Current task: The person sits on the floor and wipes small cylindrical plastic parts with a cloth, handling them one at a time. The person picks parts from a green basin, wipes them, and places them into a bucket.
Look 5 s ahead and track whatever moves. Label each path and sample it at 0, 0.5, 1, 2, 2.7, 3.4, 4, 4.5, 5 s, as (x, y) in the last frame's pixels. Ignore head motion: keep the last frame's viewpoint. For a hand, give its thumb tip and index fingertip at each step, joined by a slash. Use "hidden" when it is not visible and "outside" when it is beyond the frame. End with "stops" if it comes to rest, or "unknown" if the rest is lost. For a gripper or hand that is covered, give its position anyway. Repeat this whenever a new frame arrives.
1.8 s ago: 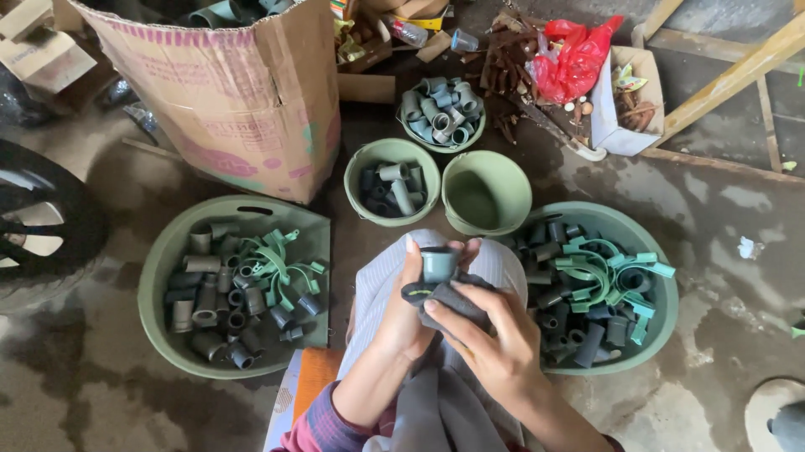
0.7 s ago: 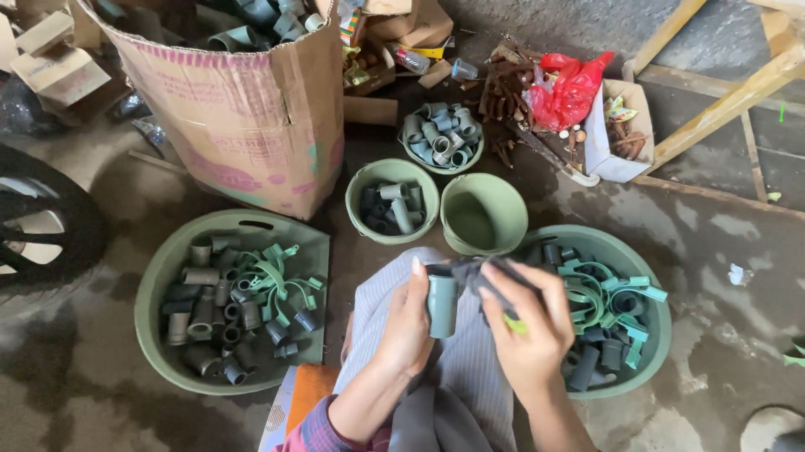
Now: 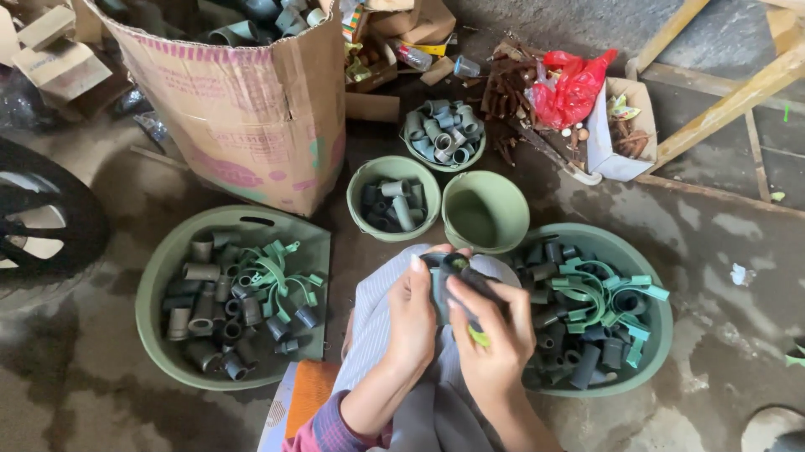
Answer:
grey-green plastic pipe socket: (440, 289) (434, 285) (435, 278) (440, 285) (437, 277) (442, 271) (453, 282) (456, 270) (466, 281)
lime green and dark grey cloth: (470, 295) (466, 306) (471, 295) (475, 301) (468, 297) (470, 285) (479, 302) (487, 292) (493, 304)
left hand: (415, 259)/(451, 251) (399, 255)/(448, 239) (421, 265)/(426, 254) (416, 263)/(436, 260) (407, 257)/(437, 242) (420, 248)/(449, 230) (424, 242)/(476, 219) (459, 256)/(467, 222) (452, 256)/(479, 227)
right hand: (460, 293)/(457, 282) (467, 281)/(465, 263) (469, 278)/(469, 264) (473, 276)/(468, 259) (469, 266)/(466, 244) (459, 282)/(460, 263) (485, 273)/(486, 250) (487, 285)/(494, 265) (497, 278)/(497, 256)

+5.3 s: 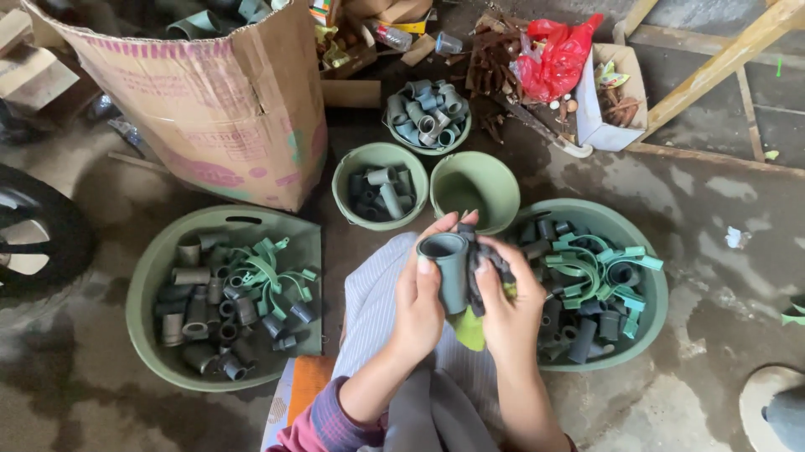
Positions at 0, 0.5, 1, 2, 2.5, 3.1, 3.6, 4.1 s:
grey-green plastic pipe socket: (448, 271) (436, 255) (445, 273) (442, 277) (430, 268) (442, 267) (420, 304) (441, 254)
lime green and dark grey cloth: (477, 286) (469, 279) (476, 290) (480, 296) (491, 279) (477, 271) (464, 277) (469, 250)
left hand: (425, 252)/(452, 213) (426, 248)/(456, 219) (418, 246)/(467, 221) (427, 280)/(471, 229) (464, 311)/(463, 227) (446, 303)/(452, 226) (437, 242)/(464, 251) (428, 246)/(430, 195)
right hand: (481, 259)/(480, 238) (461, 279)/(464, 262) (482, 264)/(477, 244) (480, 291)/(482, 269) (485, 298)/(478, 262) (440, 300)/(458, 280) (443, 317)/(467, 308) (430, 277)/(459, 256)

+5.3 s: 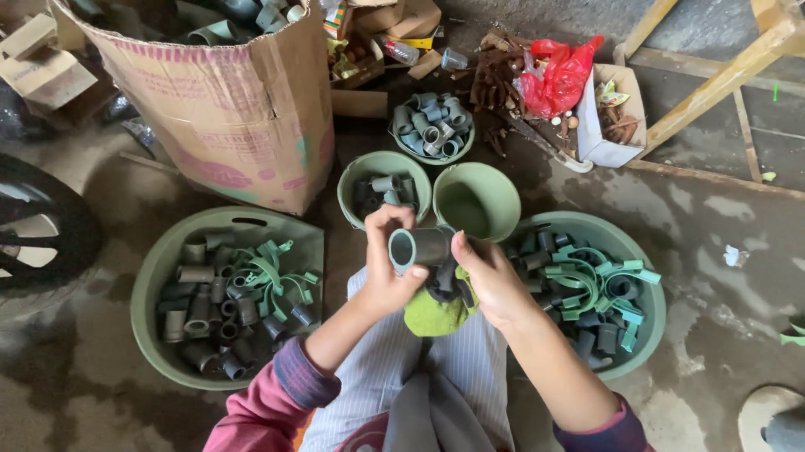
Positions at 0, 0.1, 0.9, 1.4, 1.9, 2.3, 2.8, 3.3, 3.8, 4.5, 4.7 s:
grey-green plastic pipe socket: (419, 249) (417, 255) (430, 259) (424, 264) (438, 269) (417, 267) (430, 258) (409, 252) (426, 258) (423, 253) (424, 246)
lime green and dark grey cloth: (439, 299) (442, 314) (459, 294) (461, 273) (460, 310) (456, 283) (450, 281) (489, 242) (447, 257) (449, 271) (450, 268)
left hand: (424, 269)/(409, 216) (448, 270)/(427, 231) (404, 239)/(409, 195) (391, 232)/(414, 205) (427, 240)/(429, 200) (417, 225)/(430, 217) (417, 241)/(425, 199) (393, 220)/(424, 216) (411, 213)/(435, 227) (428, 227)/(434, 193) (429, 222)/(416, 203)
right hand: (443, 226)/(425, 235) (452, 226)/(432, 232) (469, 251)/(467, 227) (443, 294)/(447, 248) (428, 284)/(444, 270) (437, 279)/(438, 259) (421, 269)/(440, 256) (519, 212)/(519, 226) (460, 243)/(443, 234) (439, 255)/(439, 257) (443, 254)/(443, 250)

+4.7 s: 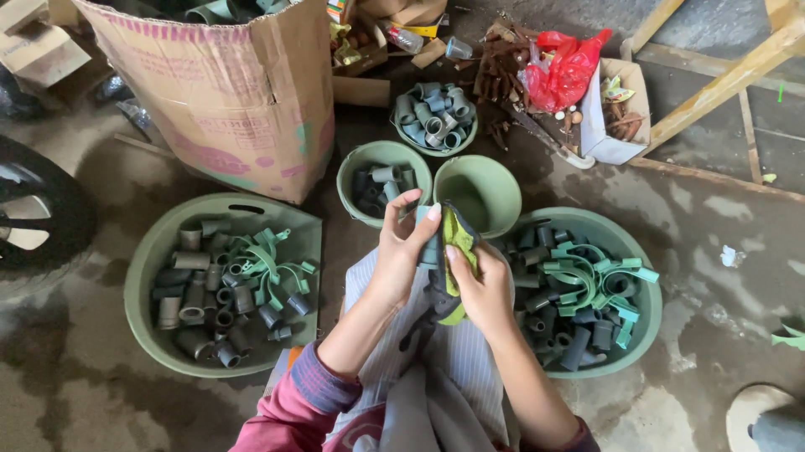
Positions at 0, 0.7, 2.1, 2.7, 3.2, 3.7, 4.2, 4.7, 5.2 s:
grey-green plastic pipe socket: (429, 237) (427, 228) (440, 248) (423, 246) (438, 248) (436, 243) (422, 241) (432, 253) (434, 263)
lime green and dark grey cloth: (454, 261) (438, 263) (452, 294) (468, 291) (496, 251) (481, 268) (445, 257) (455, 272) (456, 278)
left hand: (435, 213)/(421, 194) (401, 207)/(425, 197) (434, 226)/(423, 206) (393, 208)/(420, 221) (435, 230)/(449, 219) (439, 232)/(438, 212) (420, 222)/(436, 228) (423, 229)/(441, 242) (417, 221)/(457, 239)
right hand: (448, 247)/(447, 242) (424, 278)/(418, 252) (460, 266)/(456, 240) (476, 274)/(480, 258) (485, 245)/(486, 242) (495, 241)/(484, 236) (458, 253)/(443, 219) (449, 254)/(467, 223) (453, 277)/(482, 219)

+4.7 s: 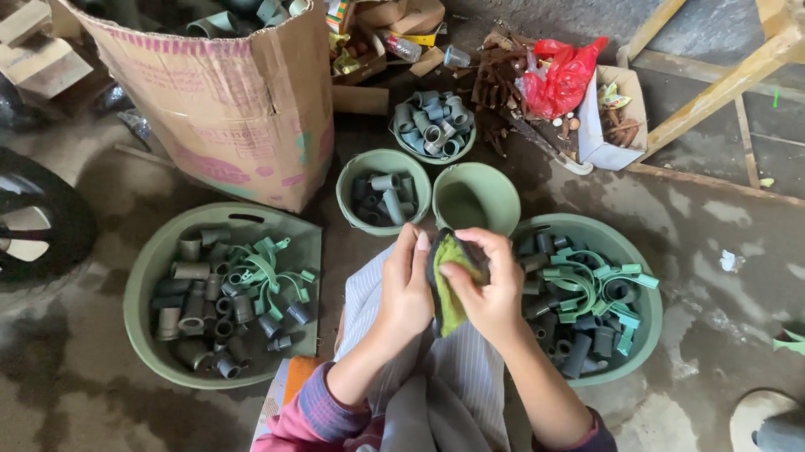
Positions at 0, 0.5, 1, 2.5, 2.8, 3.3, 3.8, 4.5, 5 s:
grey-green plastic pipe socket: (428, 260) (429, 270) (453, 257) (439, 266) (418, 295) (432, 264) (437, 257) (450, 262) (384, 241)
lime green and dark grey cloth: (450, 279) (451, 285) (473, 276) (455, 284) (452, 285) (452, 284) (456, 289) (463, 290) (479, 270)
left hand: (418, 237)/(436, 249) (412, 228)/(452, 246) (469, 280)/(448, 235) (428, 260)/(446, 230) (423, 265)/(448, 246) (409, 231)/(430, 272) (440, 284)/(426, 252) (448, 290)/(436, 252) (368, 269)/(360, 235)
right hand: (444, 261)/(461, 230) (449, 284)/(477, 225) (499, 252)/(519, 217) (439, 279)/(461, 224) (425, 318)/(446, 260) (439, 282)/(470, 238) (464, 261)/(477, 231) (481, 265)/(488, 233) (536, 253)/(540, 215)

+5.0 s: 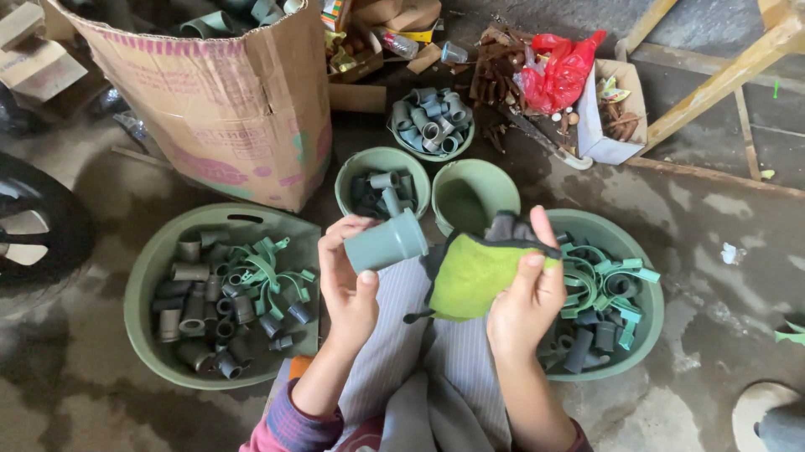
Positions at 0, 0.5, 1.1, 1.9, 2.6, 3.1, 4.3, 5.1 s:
grey-green plastic pipe socket: (385, 242) (377, 241) (408, 264) (375, 184) (377, 201) stops
lime green and dark grey cloth: (481, 270) (430, 258) (430, 281) (424, 265) (411, 230) (408, 215) (287, 285) (451, 165)
small blue-grey pipe coupling: (301, 313) (301, 313) (301, 313) (301, 313) (301, 313) (301, 313) (293, 315) (414, 187)
left hand: (369, 271)/(361, 236) (346, 232)/(383, 215) (377, 227)/(409, 200) (351, 178)/(342, 162) (373, 201)/(360, 202) (370, 215)/(364, 210) (300, 308)/(297, 319) (418, 189)/(419, 176)
right hand: (538, 252)/(542, 213) (399, 299)/(380, 272) (415, 293)/(427, 246) (409, 202)/(422, 208) (394, 204)/(397, 213) (391, 188)/(382, 199) (264, 291)/(269, 289) (472, 130)/(449, 104)

